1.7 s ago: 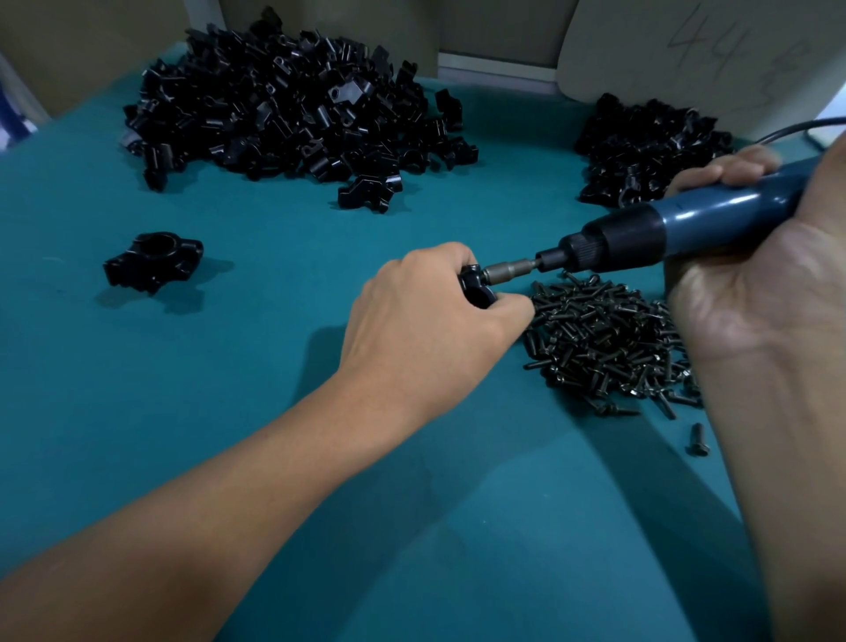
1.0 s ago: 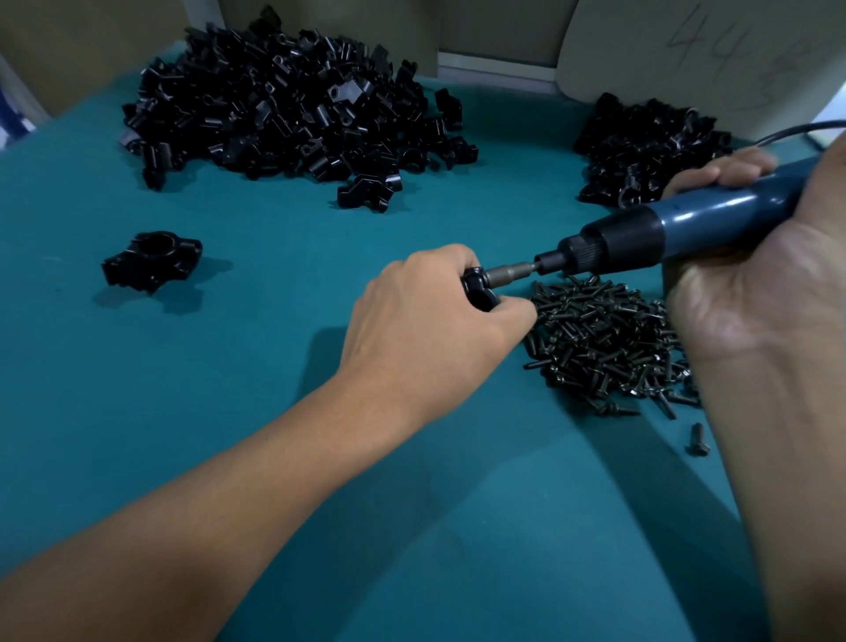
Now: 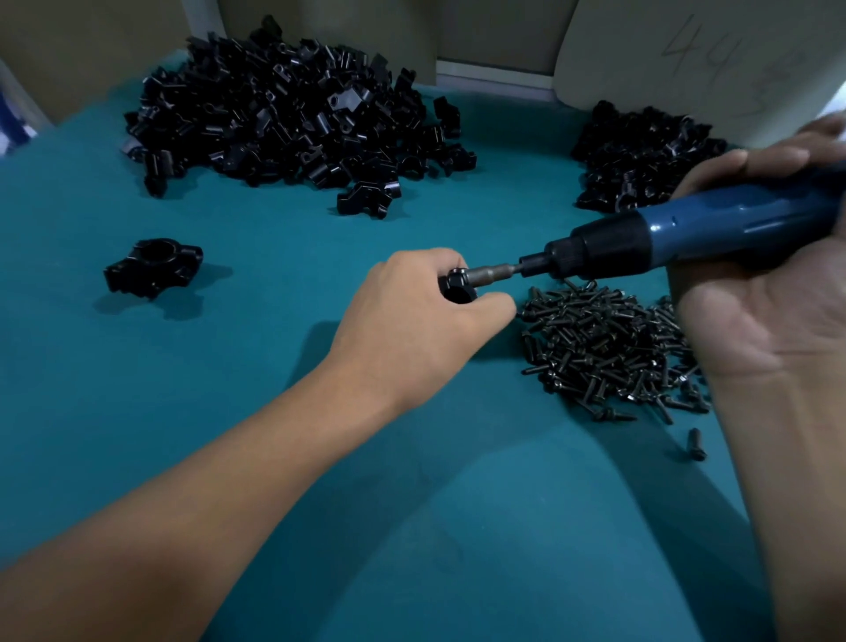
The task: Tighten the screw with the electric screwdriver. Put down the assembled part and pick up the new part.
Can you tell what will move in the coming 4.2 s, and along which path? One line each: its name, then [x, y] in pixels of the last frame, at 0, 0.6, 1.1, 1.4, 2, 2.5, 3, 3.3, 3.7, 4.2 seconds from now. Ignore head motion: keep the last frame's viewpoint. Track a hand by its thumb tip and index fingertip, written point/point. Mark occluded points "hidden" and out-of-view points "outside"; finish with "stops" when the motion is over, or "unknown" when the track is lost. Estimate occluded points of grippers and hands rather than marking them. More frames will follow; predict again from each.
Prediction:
blue electric screwdriver: hidden hidden hidden hidden hidden hidden outside [844, 328] outside outside
black plastic clamp body: [365, 200] [365, 200] [365, 200] [365, 200] [365, 200] [355, 205] [343, 211] [382, 222] [471, 278] [514, 285]
small black clamp cap: hidden hidden hidden hidden [673, 270] [673, 270] [673, 270] [673, 270] [669, 273] [536, 253]

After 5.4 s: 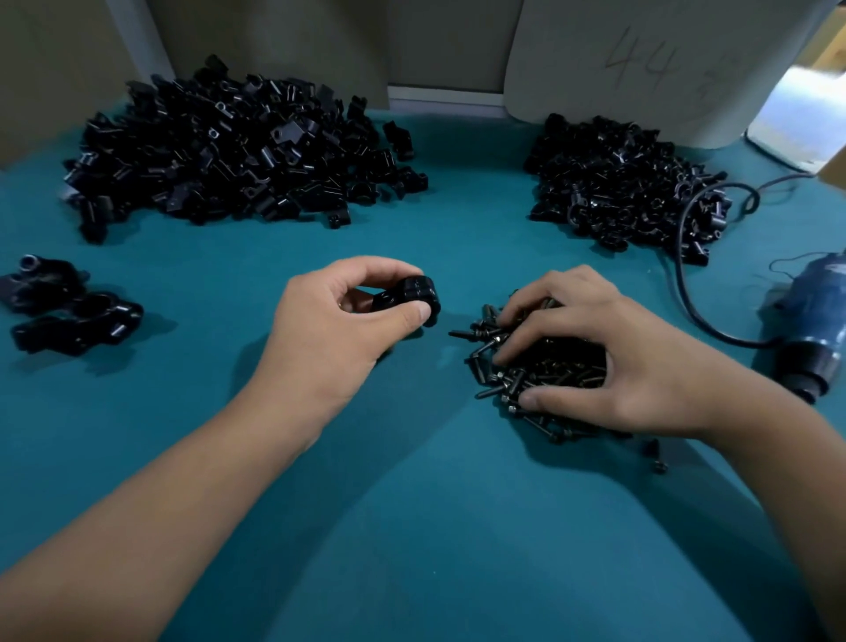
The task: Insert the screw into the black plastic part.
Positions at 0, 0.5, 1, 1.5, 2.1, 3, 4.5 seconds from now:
black plastic clamp body: [394, 300] [397, 302] [417, 309] [419, 309] [417, 310] [422, 306] [431, 311]
small black clamp cap: [423, 297] [426, 298] [452, 306] [457, 303] [460, 302] [466, 297] [478, 300]
dark metal screw: hidden [520, 298] [496, 297] [487, 297] [482, 305] [484, 305] [498, 310]
left hand: [426, 308]/[420, 276] [432, 310]/[424, 276] [454, 324]/[453, 283] [457, 322]/[456, 282] [459, 325]/[458, 285] [458, 323]/[461, 278] [468, 327]/[469, 279]
right hand: [515, 400]/[502, 367] [536, 316]/[534, 291] [508, 309]/[507, 281] [495, 314]/[514, 279] [484, 313]/[502, 283] [495, 306]/[496, 330] [506, 280]/[514, 324]

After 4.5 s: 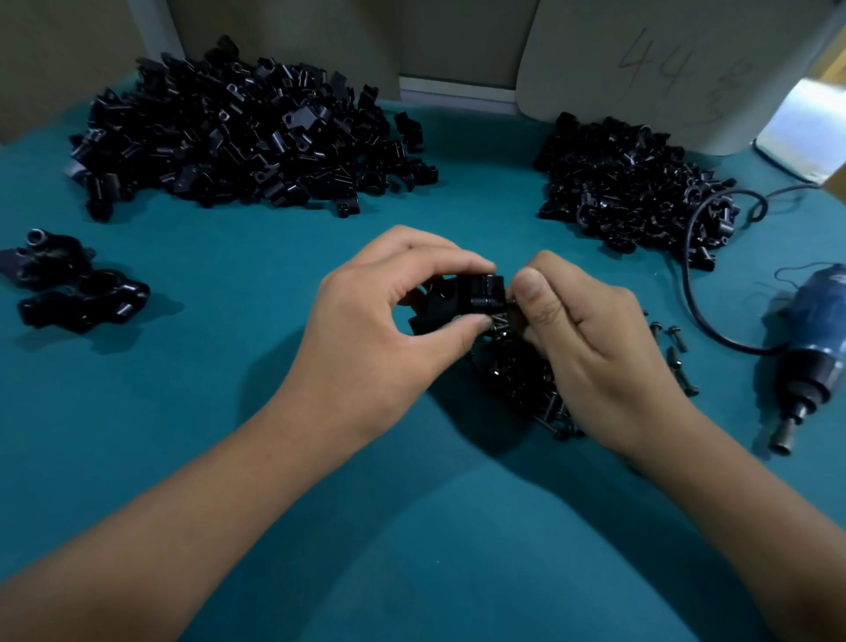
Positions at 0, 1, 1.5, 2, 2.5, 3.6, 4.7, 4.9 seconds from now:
black plastic clamp body: [442, 302] [384, 240] [417, 260] [452, 293] [446, 294] [443, 310] [436, 320] [419, 293]
small black clamp cap: [485, 294] [404, 240] [434, 255] [474, 288] [467, 287] [469, 312] [463, 310] [444, 286]
dark metal screw: [509, 303] [442, 249] [411, 223] [460, 253] [454, 257] [467, 277] [468, 280] [440, 251]
dark metal screw: hidden hidden [525, 267] [505, 282] [499, 290] [487, 315] [484, 314] [461, 283]
left hand: [478, 319]/[481, 271] [386, 244]/[381, 217] [428, 283]/[441, 248] [457, 315]/[488, 284] [457, 321]/[476, 281] [463, 310]/[479, 288] [450, 299]/[482, 311] [429, 276]/[451, 277]
right hand: [519, 273]/[524, 318] [468, 370]/[464, 354] [526, 280]/[531, 251] [514, 293]/[525, 262] [508, 296]/[520, 279] [498, 317]/[496, 306] [497, 310]/[489, 298] [464, 283]/[462, 279]

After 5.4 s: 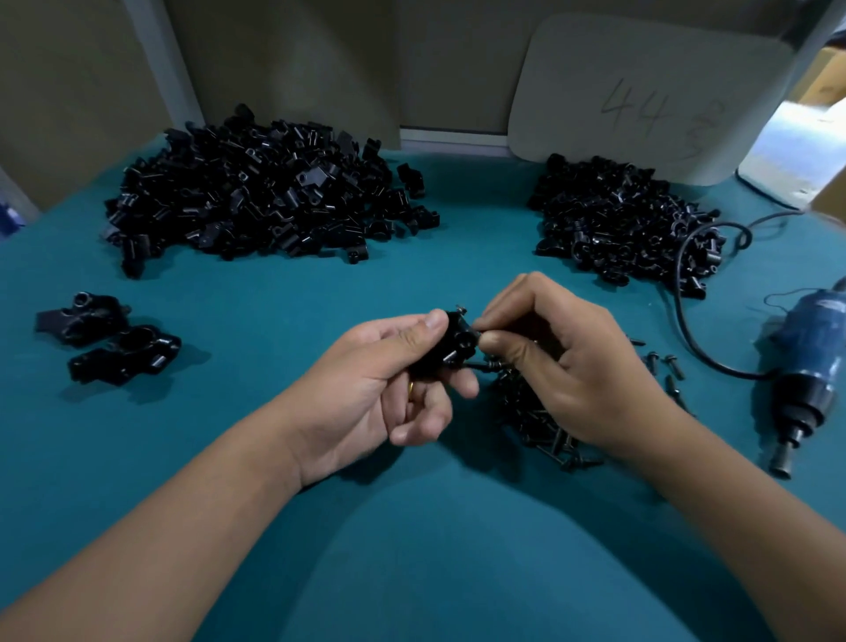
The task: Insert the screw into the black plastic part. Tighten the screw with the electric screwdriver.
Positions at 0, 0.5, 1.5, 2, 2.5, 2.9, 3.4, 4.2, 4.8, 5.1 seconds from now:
blue electric screwdriver: [809, 360] [809, 360] [809, 360] [809, 360] [809, 360] [809, 360] outside [694, 187] [624, 299] [636, 293]
black plastic clamp body: [439, 348] [432, 358] [445, 339] [445, 346] [443, 345] [408, 309] [414, 305] [429, 319] [451, 345] [453, 349]
small black clamp cap: [461, 339] [464, 348] [477, 335] [478, 341] [481, 340] [426, 306] [432, 306] [457, 313] [483, 342] [487, 346]
dark metal screw: [460, 311] hidden hidden hidden hidden [442, 309] [449, 314] hidden hidden hidden
dark metal screw: [477, 332] [480, 335] hidden hidden hidden [412, 275] [422, 279] [462, 306] [489, 325] [490, 325]
left hand: [441, 321]/[470, 353] [426, 302]/[452, 361] [472, 356]/[476, 319] [478, 362]/[482, 323] [477, 366]/[478, 317] [405, 308]/[421, 299] [437, 327]/[428, 306] [469, 352]/[455, 328] [486, 378]/[477, 359] [488, 373]/[483, 372]
right hand: [483, 331]/[484, 325] [481, 341]/[482, 325] [495, 315]/[497, 345] [493, 327]/[503, 354] [494, 328]/[513, 369] [781, 259]/[796, 306] [785, 331]/[795, 352] [726, 172]/[670, 175] [697, 204]/[678, 225] [701, 204]/[678, 218]

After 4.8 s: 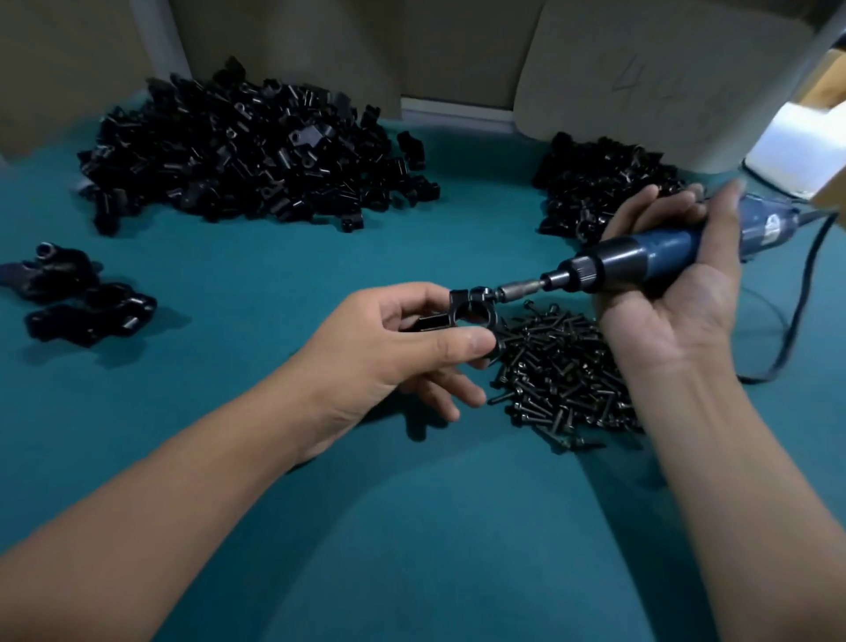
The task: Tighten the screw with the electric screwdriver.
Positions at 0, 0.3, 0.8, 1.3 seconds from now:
blue electric screwdriver: [661, 252] [675, 244] [678, 248] [641, 258]
black plastic clamp body: [452, 314] [455, 318] [460, 334] [441, 341]
small black clamp cap: [486, 312] [491, 315] [498, 331] [478, 335]
dark metal screw: [494, 294] [496, 293] [492, 303] [469, 306]
left hand: [489, 350]/[479, 332] [492, 344]/[485, 345] [505, 386]/[497, 343] [455, 365]/[439, 371]
right hand: [724, 174]/[701, 195] [727, 173]/[701, 188] [724, 173]/[698, 201] [690, 178]/[671, 206]

